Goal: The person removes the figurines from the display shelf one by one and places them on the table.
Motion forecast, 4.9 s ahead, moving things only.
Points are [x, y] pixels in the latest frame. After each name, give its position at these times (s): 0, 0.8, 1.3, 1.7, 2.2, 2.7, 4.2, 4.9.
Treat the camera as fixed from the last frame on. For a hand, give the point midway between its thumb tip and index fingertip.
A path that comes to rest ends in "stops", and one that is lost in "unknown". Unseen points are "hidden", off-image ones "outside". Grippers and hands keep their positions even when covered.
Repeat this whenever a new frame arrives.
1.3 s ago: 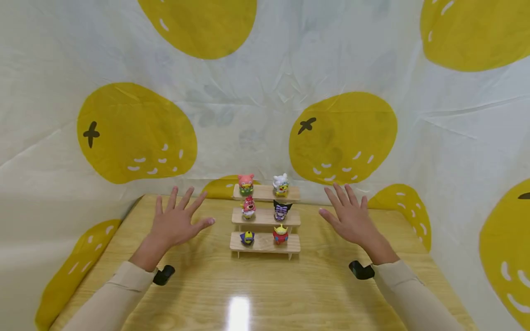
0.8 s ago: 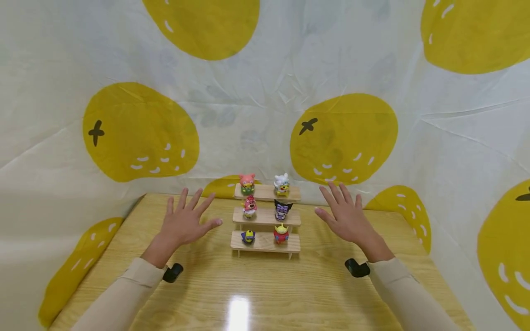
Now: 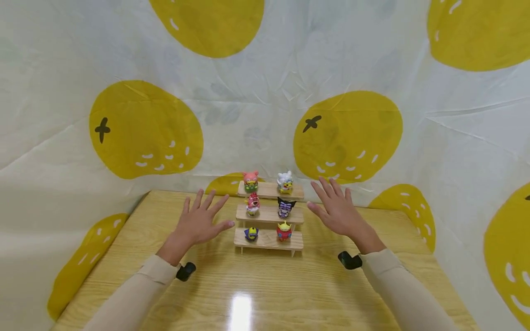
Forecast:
white and yellow figurine: [285, 183] [285, 183] [285, 183] [285, 183] [285, 184] [286, 183] [305, 185] [313, 187]

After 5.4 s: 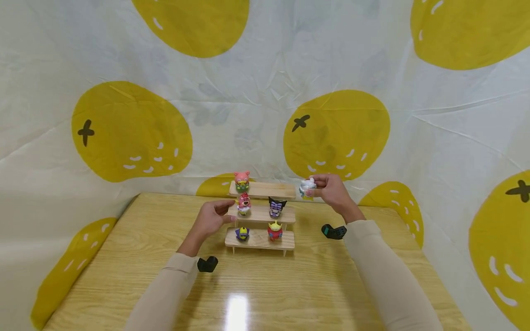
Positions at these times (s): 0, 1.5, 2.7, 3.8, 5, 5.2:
white and yellow figurine: [307, 188] [324, 194] [332, 201] [336, 205] [340, 212] [340, 212]
right hand: [312, 186] [327, 194] [335, 200] [340, 205] [345, 209] [346, 210]

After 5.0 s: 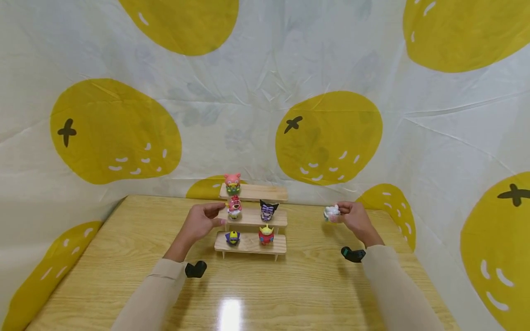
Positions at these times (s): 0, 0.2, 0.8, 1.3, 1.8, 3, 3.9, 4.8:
white and yellow figurine: [332, 214] [332, 215] [333, 218] [333, 220] [334, 222] [334, 226] stops
right hand: [337, 212] [338, 213] [338, 216] [339, 219] [338, 222] [339, 225] [339, 227] [343, 213]

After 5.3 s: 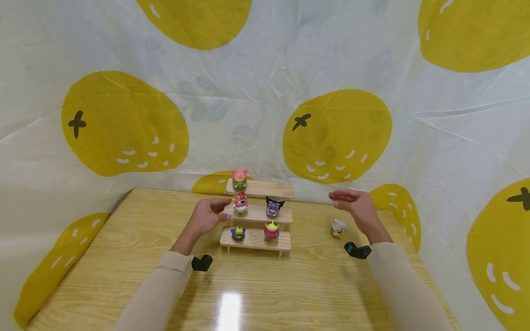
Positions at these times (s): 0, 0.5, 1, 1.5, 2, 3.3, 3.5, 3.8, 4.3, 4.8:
right hand: [338, 198] [322, 188] [305, 183] [292, 180] [280, 178] [251, 176] [248, 176] [243, 176] [241, 179] [246, 178]

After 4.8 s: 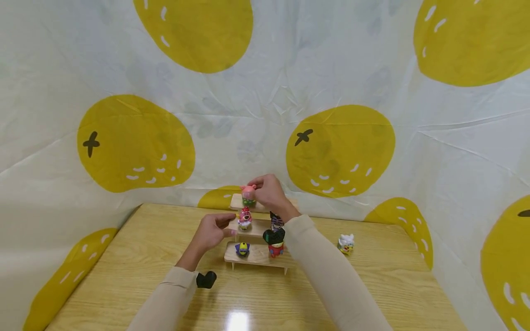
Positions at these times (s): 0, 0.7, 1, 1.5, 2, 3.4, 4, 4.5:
pink and green figurine: [249, 196] [256, 194] [260, 194] [267, 194] [274, 193] [294, 194] [302, 196] [306, 197]
right hand: [250, 192] [256, 191] [262, 190] [270, 190] [277, 190] [298, 190] [305, 192] [310, 193]

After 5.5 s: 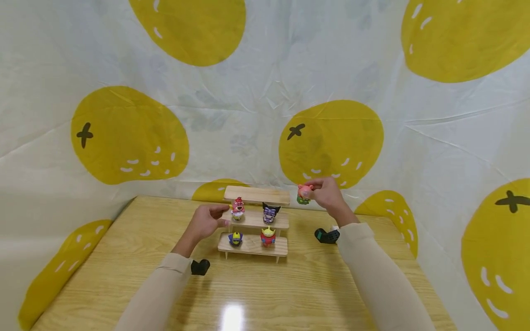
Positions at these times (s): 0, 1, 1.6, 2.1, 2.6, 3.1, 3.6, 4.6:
pink and green figurine: [304, 194] [310, 198] [312, 202] [315, 205] [316, 208] [316, 210] [315, 212] [315, 217]
right hand: [309, 189] [315, 194] [317, 197] [319, 200] [320, 203] [321, 205] [319, 208] [319, 213]

